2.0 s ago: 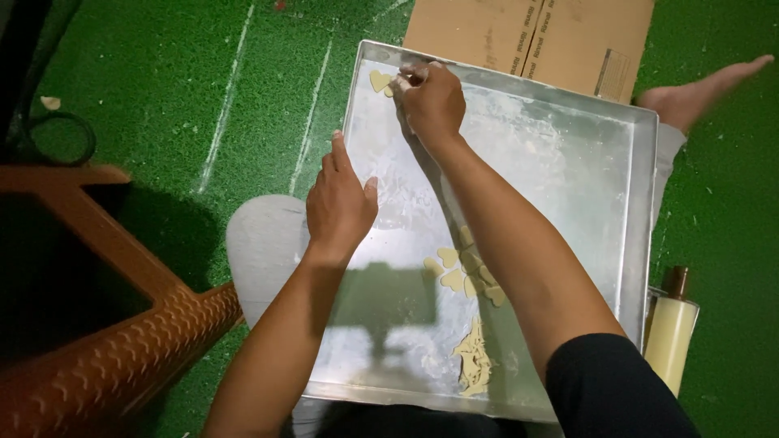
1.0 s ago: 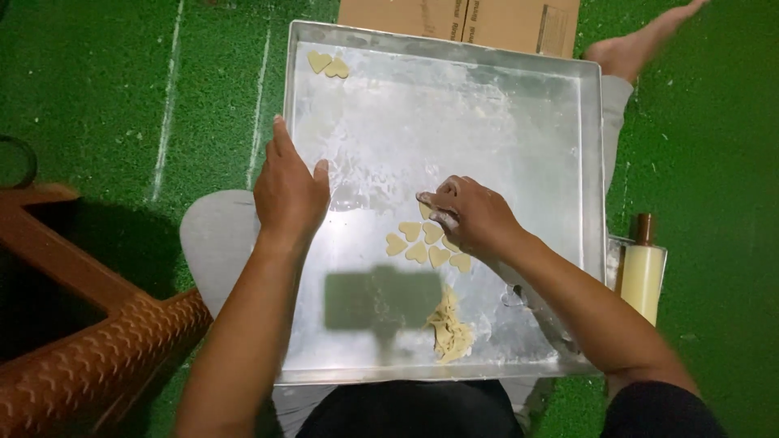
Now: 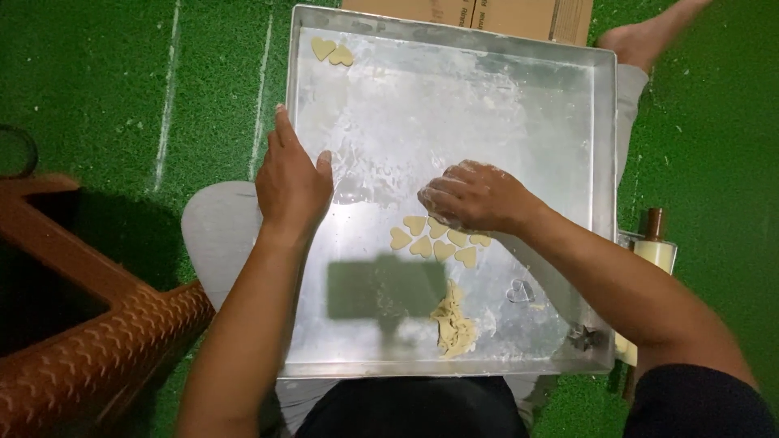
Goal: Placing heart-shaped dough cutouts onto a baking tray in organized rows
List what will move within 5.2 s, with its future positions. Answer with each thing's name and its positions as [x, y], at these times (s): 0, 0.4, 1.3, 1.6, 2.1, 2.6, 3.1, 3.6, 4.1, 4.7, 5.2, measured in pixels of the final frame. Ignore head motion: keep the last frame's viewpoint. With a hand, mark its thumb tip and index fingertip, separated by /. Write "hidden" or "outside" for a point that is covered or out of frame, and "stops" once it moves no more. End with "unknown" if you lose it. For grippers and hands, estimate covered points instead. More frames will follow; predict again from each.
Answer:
heart-shaped dough cutout: hidden hidden [430, 199] [431, 200] [430, 202] [431, 199] [430, 200] [436, 193] [452, 114] [379, 85] [364, 52]
right hand: [435, 206]/[427, 196] [434, 210]/[428, 200] [441, 205]/[431, 204] [444, 205]/[433, 202] [438, 212]/[430, 201] [443, 210]/[436, 202] [443, 213]/[432, 200] [450, 196]/[444, 188] [451, 113]/[454, 107] [380, 95]/[390, 80] [369, 50]/[372, 46]

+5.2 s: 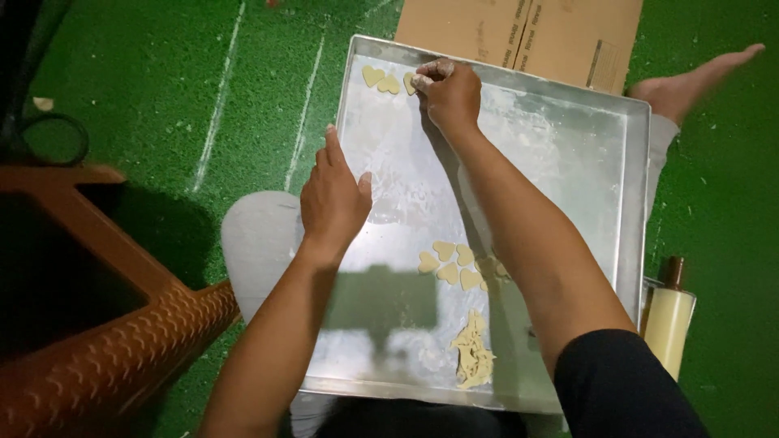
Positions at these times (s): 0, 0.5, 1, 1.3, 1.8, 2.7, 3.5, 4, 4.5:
heart-shaped dough cutout: [427, 263] [427, 263] [427, 263] [427, 263] [424, 264] [426, 269] [432, 159] [430, 100] [424, 93]
right hand: [416, 82]/[419, 78] [410, 81]/[420, 70] [417, 92]/[433, 88] [437, 243]/[438, 233] [429, 270]/[425, 264] [434, 270]/[433, 266] [438, 160]/[438, 151] [437, 114]/[441, 92] [417, 99]/[431, 95]

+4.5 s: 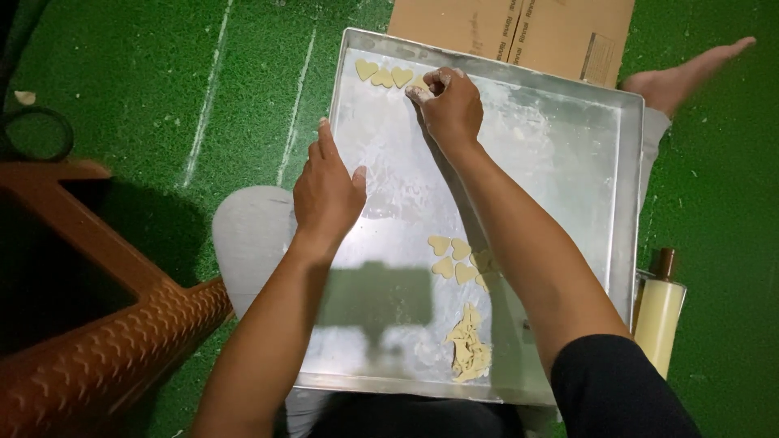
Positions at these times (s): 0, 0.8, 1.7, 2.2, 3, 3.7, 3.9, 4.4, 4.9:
heart-shaped dough cutout: [438, 245] [438, 245] [435, 248] [436, 248] [437, 208] [435, 202] [445, 128] [444, 84] [438, 83]
left hand: [357, 172]/[321, 124] [358, 172]/[319, 125] [358, 174]/[320, 128] [357, 175]/[320, 129] [444, 227]/[439, 208] [423, 213]/[425, 203] [423, 202]/[413, 182] [427, 211]/[424, 188] [425, 214]/[424, 194]
right hand: [412, 92]/[426, 88] [429, 205]/[434, 198] [442, 253]/[431, 242] [446, 249]/[436, 247] [453, 206]/[451, 197] [438, 196]/[435, 186] [455, 124]/[454, 117] [456, 79]/[446, 73] [451, 83]/[447, 81]

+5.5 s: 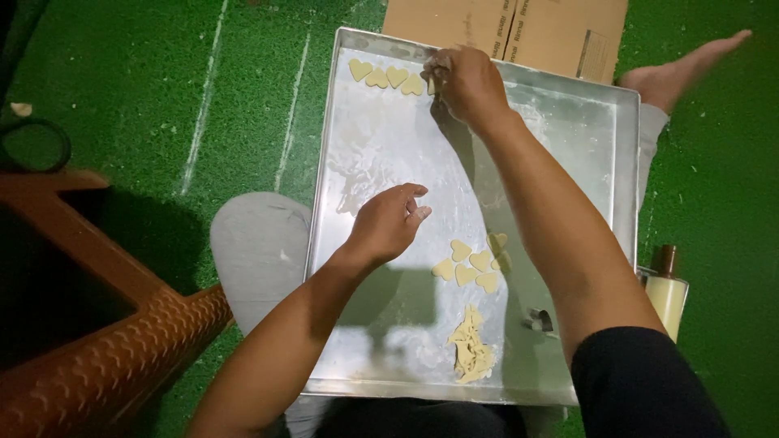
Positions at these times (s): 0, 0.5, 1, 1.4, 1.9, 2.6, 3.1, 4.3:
right hand: [442, 68]/[430, 76] [432, 89]/[438, 84] [430, 93]/[429, 77] [422, 110]/[423, 81] [444, 172]/[444, 178] [463, 262]/[458, 247] [464, 263]/[457, 252] [467, 255]/[462, 260]

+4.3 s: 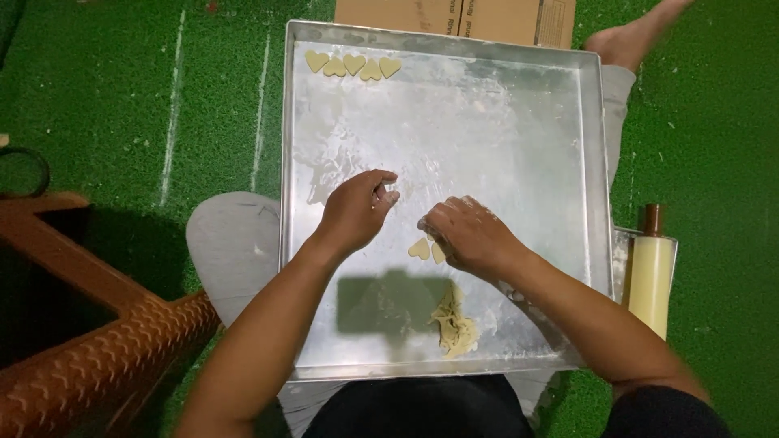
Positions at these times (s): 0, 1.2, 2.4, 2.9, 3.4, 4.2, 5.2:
heart-shaped dough cutout: [427, 229] [429, 208] [408, 74] stops
left hand: [388, 197]/[392, 180] [420, 216]/[417, 210] [408, 204]/[408, 192] [408, 207]/[407, 194] [409, 207]/[408, 196] [408, 208]/[408, 197] [417, 255]/[425, 242]
right hand: [439, 227]/[435, 233] [441, 209]/[446, 190] [416, 79]/[412, 64] [411, 63]/[411, 47] [410, 84]/[409, 64] [409, 87]/[408, 51] [454, 234]/[449, 219]

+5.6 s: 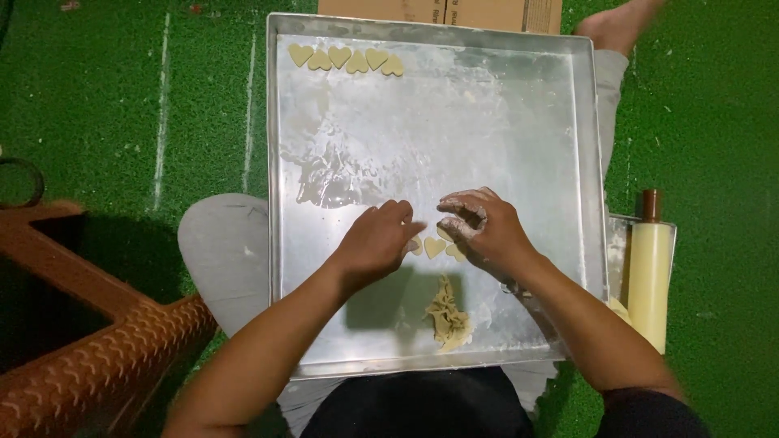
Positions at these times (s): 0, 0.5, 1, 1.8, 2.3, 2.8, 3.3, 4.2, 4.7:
heart-shaped dough cutout: [414, 246] [413, 244] [414, 243] [415, 220] [419, 207] [420, 102] [409, 58] [403, 56] [403, 54]
left hand: [413, 241]/[417, 232] [409, 236]/[410, 233] [413, 233]/[409, 239] [411, 209]/[412, 210] [407, 209]/[412, 206] [409, 211]/[411, 196] [409, 217]/[411, 207] stops
right hand: [446, 221]/[440, 209] [446, 215]/[443, 201] [444, 216]/[441, 202] [437, 224]/[429, 212] [426, 211]/[426, 198] [431, 96]/[427, 82] [413, 65]/[416, 55] [409, 62]/[409, 51] [417, 62]/[414, 47]

